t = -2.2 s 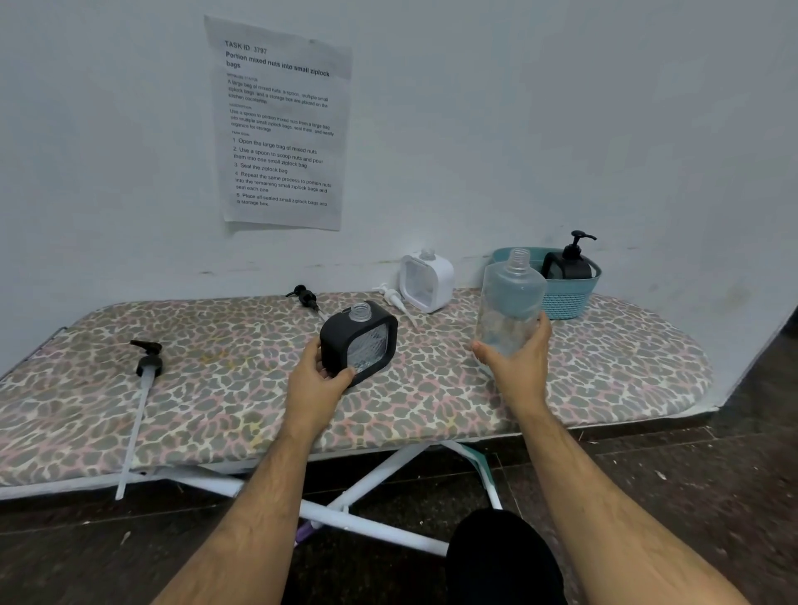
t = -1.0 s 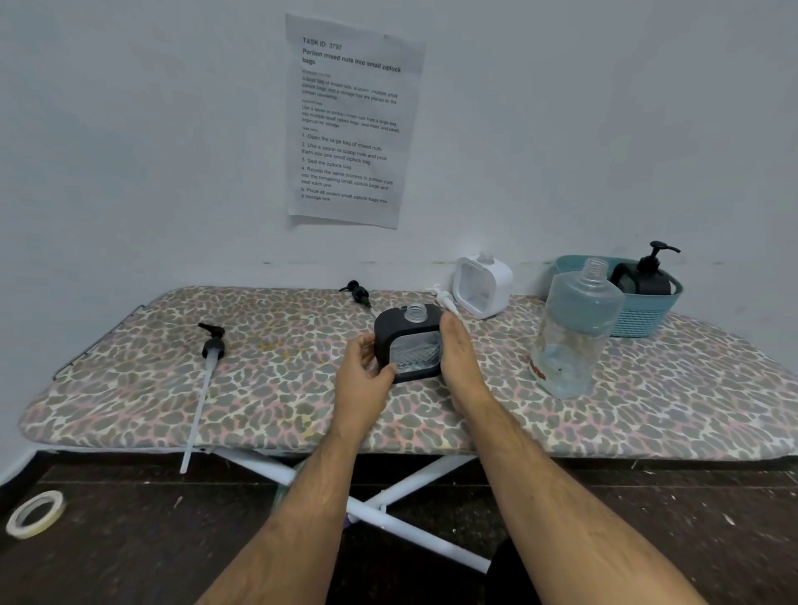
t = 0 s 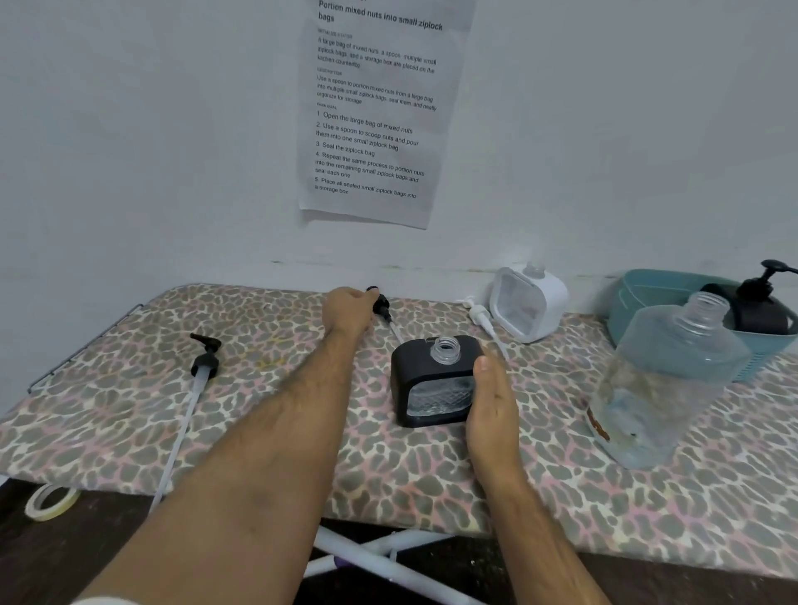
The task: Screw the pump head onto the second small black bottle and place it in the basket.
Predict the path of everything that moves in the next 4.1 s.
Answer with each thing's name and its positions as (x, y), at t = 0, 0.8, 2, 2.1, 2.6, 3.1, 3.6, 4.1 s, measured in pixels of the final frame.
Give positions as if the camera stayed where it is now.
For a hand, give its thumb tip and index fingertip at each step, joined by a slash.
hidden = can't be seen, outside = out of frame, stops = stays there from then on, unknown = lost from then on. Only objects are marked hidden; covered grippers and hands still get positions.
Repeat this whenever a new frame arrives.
black pump head with short tube: (380, 304) (376, 284) (438, 295) (440, 299) (451, 325) stops
left hand: (374, 288)/(374, 306) (386, 276)/(381, 291) (443, 304)/(438, 290) (447, 307)/(441, 293) (453, 342)/(444, 320) (447, 333)/(456, 342) (455, 342)/(439, 305) (476, 346)/(450, 306)

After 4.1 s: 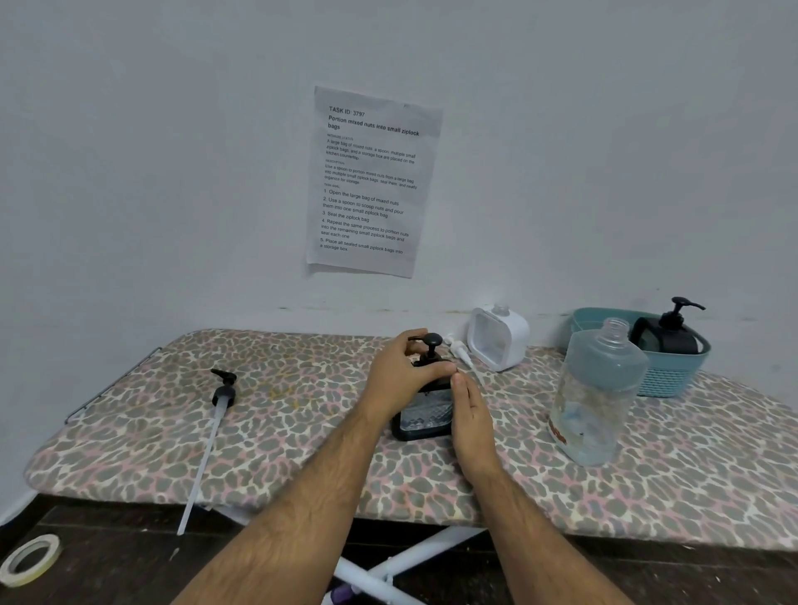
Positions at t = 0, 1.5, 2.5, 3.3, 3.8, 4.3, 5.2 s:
small black square bottle: (425, 405) (430, 408) (432, 405) (425, 402) (425, 400) (498, 305) (660, 274)
black pump head with short tube: (431, 351) (432, 350) (431, 350) (431, 349) (429, 351) (502, 247) (666, 235)
left hand: (453, 364)/(433, 335) (458, 362)/(426, 355) (454, 356)/(426, 357) (440, 365)/(431, 356) (403, 394)/(395, 368) (469, 285)/(484, 265) (621, 251)/(636, 245)
right hand: (456, 374)/(447, 366) (455, 376)/(446, 366) (455, 372)/(448, 365) (456, 369)/(446, 364) (452, 365)/(452, 356) (526, 281)/(521, 274) (669, 268)/(699, 265)

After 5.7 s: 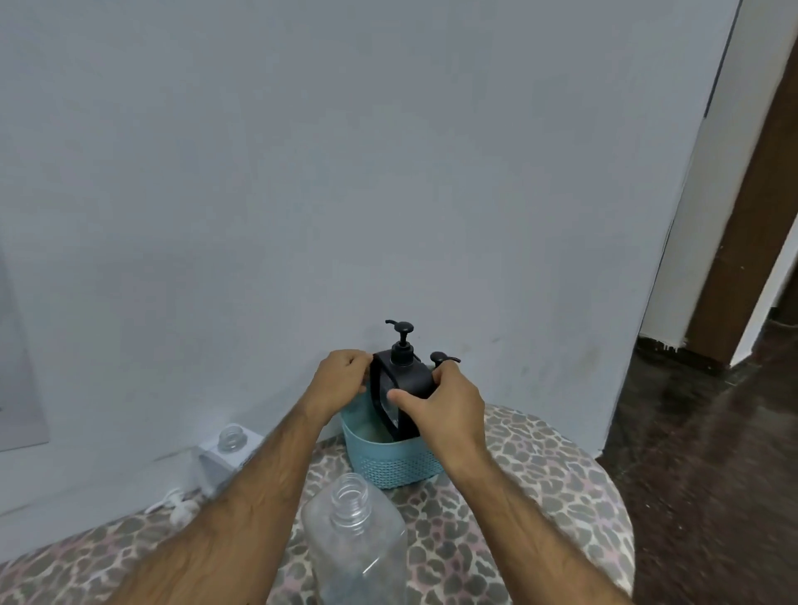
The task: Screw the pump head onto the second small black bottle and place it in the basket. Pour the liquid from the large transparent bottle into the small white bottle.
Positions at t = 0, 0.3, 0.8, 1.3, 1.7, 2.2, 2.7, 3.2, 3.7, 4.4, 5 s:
small black square bottle: (400, 392) (401, 400) (402, 408) (402, 413) (398, 410) (402, 408) stops
black pump head with short tube: (401, 343) (394, 357) (401, 370) (408, 375) stops
small white square bottle: (232, 463) (232, 463) (232, 463) (232, 463) (232, 463) (232, 463) (232, 463) (239, 477) (164, 544) outside outside
left hand: (367, 354)/(377, 374) (381, 359)/(377, 394) (386, 376)/(375, 399) (392, 382)/(386, 391) (372, 375)/(370, 361) (235, 359)/(238, 346) (171, 440)/(173, 427) (190, 458)/(192, 446) (109, 563)/(94, 511) outside outside
right hand: (392, 392)/(424, 383) (385, 398)/(420, 389) (388, 410)/(425, 397) (394, 421)/(421, 400) (391, 405)/(414, 393) (203, 340)/(233, 349) (204, 464)/(258, 407) (257, 498)/(260, 451) (188, 560)/(200, 488) outside outside

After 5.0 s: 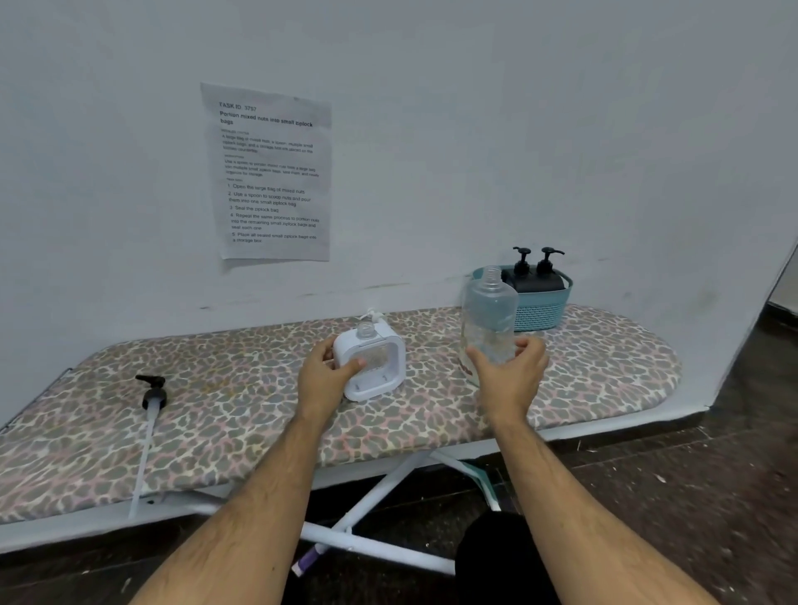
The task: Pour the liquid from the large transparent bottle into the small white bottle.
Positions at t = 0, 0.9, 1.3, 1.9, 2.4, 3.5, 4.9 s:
large transparent bottle: (489, 322) (449, 310) (404, 316) (410, 344) (414, 347) (416, 330) (417, 318)
small white square bottle: (370, 361) (360, 352) stops
left hand: (363, 360)/(342, 339) (356, 367)/(328, 341) (354, 363)/(325, 337) (346, 360)/(321, 332) stops
right hand: (469, 349)/(512, 343) (433, 354)/(467, 313) (407, 361)/(428, 307) (402, 360)/(426, 312) (407, 361)/(421, 304) (412, 340)/(411, 284) (407, 330)/(401, 276)

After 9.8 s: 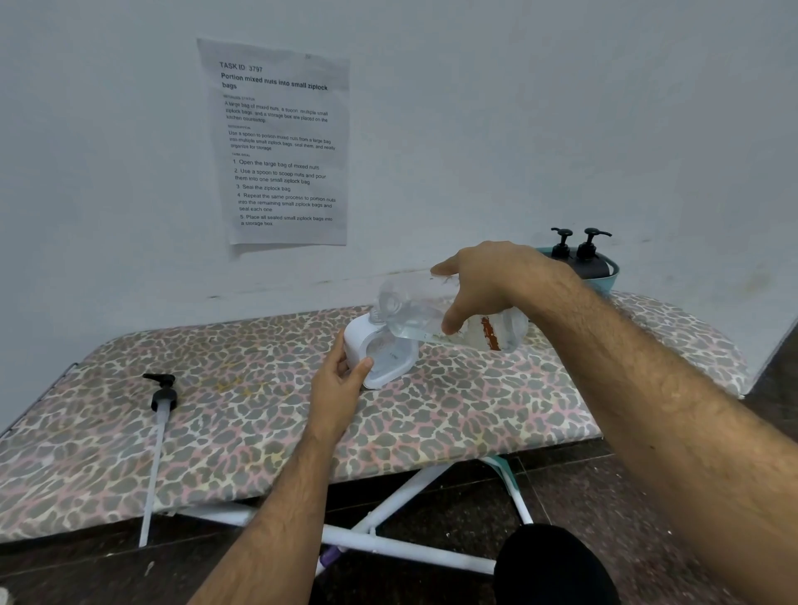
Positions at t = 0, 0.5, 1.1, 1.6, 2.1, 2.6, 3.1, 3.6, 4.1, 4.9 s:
right hand: (439, 331)/(433, 266) (439, 330)/(433, 266) (441, 329)/(432, 266) (442, 324)/(433, 263) (443, 319)/(436, 261) (442, 314)/(435, 261) stops

